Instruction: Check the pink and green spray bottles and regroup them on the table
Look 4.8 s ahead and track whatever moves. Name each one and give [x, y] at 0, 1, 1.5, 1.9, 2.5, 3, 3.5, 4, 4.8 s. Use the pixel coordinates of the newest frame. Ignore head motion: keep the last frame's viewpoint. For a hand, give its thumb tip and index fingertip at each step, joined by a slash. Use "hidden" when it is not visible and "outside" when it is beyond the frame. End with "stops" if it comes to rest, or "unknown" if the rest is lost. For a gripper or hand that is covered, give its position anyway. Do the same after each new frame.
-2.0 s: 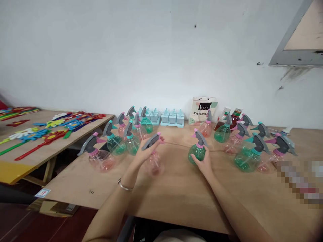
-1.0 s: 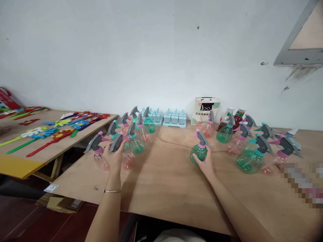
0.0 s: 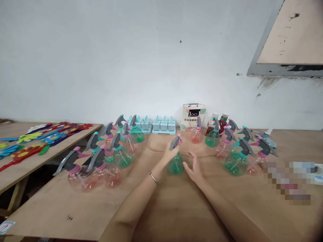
green spray bottle with pink collar: [175, 161] [161, 155] [164, 159] [167, 157] [162, 162] [165, 158] [151, 142] [152, 132] [151, 131]
pink spray bottle: [196, 133] [198, 154] [198, 156] [198, 156] [198, 156] [198, 156] [198, 155] [197, 157] [193, 160]
left hand: [182, 145]/[182, 141] [174, 138]/[174, 140] [173, 140]/[173, 145] [170, 136]/[172, 141] [173, 137]/[175, 143] [172, 135]/[174, 137] [156, 137]/[152, 135] [157, 136]/[146, 132] [159, 138]/[152, 132]
right hand: [185, 160]/[189, 151] [194, 157]/[199, 149] [194, 159]/[199, 152] [194, 160]/[199, 151] [194, 160]/[200, 151] [194, 160]/[199, 151] [194, 160]/[199, 152] [192, 161]/[198, 153] [189, 163]/[195, 153]

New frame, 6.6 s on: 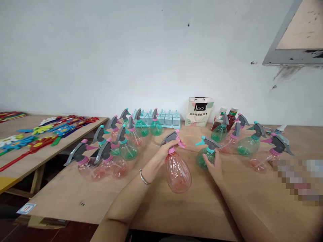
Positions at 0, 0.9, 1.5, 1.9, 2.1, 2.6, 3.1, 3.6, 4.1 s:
pink spray bottle: [177, 169] [180, 165] [178, 165] [161, 147] [153, 141] [150, 135] stops
green spray bottle with teal collar: [206, 155] [205, 156] [205, 155] [205, 156] [204, 156] [201, 155] [200, 155] [191, 161] [180, 154]
left hand: [181, 139]/[181, 145] [179, 135]/[181, 141] [181, 138]/[179, 146] [165, 132]/[163, 131] [155, 128]/[154, 128] [156, 133]/[147, 128] [160, 138]/[150, 132] [196, 156]/[184, 138] [185, 142]/[183, 136]
right hand: [204, 154]/[209, 149] [203, 155]/[207, 148] [203, 155]/[207, 149] [203, 155]/[207, 148] [202, 156]/[206, 149] [200, 157]/[205, 147] [199, 158]/[204, 148] [184, 171]/[191, 153] [226, 140]/[242, 137]

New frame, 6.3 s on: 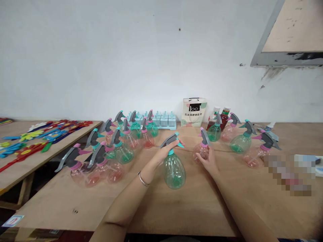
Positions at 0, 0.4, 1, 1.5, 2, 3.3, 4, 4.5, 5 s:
green spray bottle with teal collar: [174, 167] [172, 166] [139, 152] [140, 149] stops
pink spray bottle: [202, 151] [202, 150] [202, 150] [202, 150] [202, 150] [176, 162] [177, 167] stops
green spray bottle with teal collar: [215, 130] [215, 130] [215, 130] [215, 130] [215, 130] [214, 130] [209, 138] [206, 144] [205, 145]
left hand: [180, 140]/[181, 146] [179, 141]/[180, 148] [141, 136]/[138, 142] [142, 139]/[139, 137] [167, 156]/[155, 142] [180, 135]/[178, 139] [179, 138]/[180, 142] stops
right hand: [197, 153]/[204, 144] [197, 153]/[203, 144] [197, 153]/[203, 144] [197, 153]/[203, 143] [196, 154]/[203, 143] [210, 132]/[223, 130] [204, 142]/[215, 137] [201, 150]/[211, 142] [201, 151]/[211, 143]

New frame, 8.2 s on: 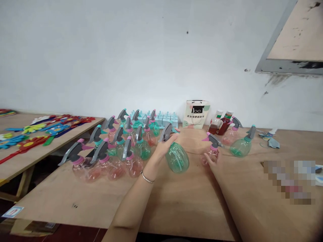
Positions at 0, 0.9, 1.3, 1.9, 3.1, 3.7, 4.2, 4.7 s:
green spray bottle with teal collar: [176, 154] [183, 165] [182, 159] [184, 161] [166, 126] stops
pink spray bottle: [210, 153] [209, 154] [209, 154] [209, 154] [207, 154] [199, 156] [182, 159] [179, 158]
left hand: [177, 133]/[178, 133] [180, 136]/[181, 140] [180, 135]/[180, 138] [179, 137]/[180, 140] [172, 118]/[164, 113] [204, 159]/[190, 138] [186, 151]/[186, 140] [185, 143]/[185, 137]
right hand: [205, 154]/[213, 147] [203, 154]/[211, 147] [203, 155]/[211, 147] [203, 155]/[211, 147] [202, 156]/[209, 149] [194, 163]/[199, 152] [227, 146]/[248, 143] unknown

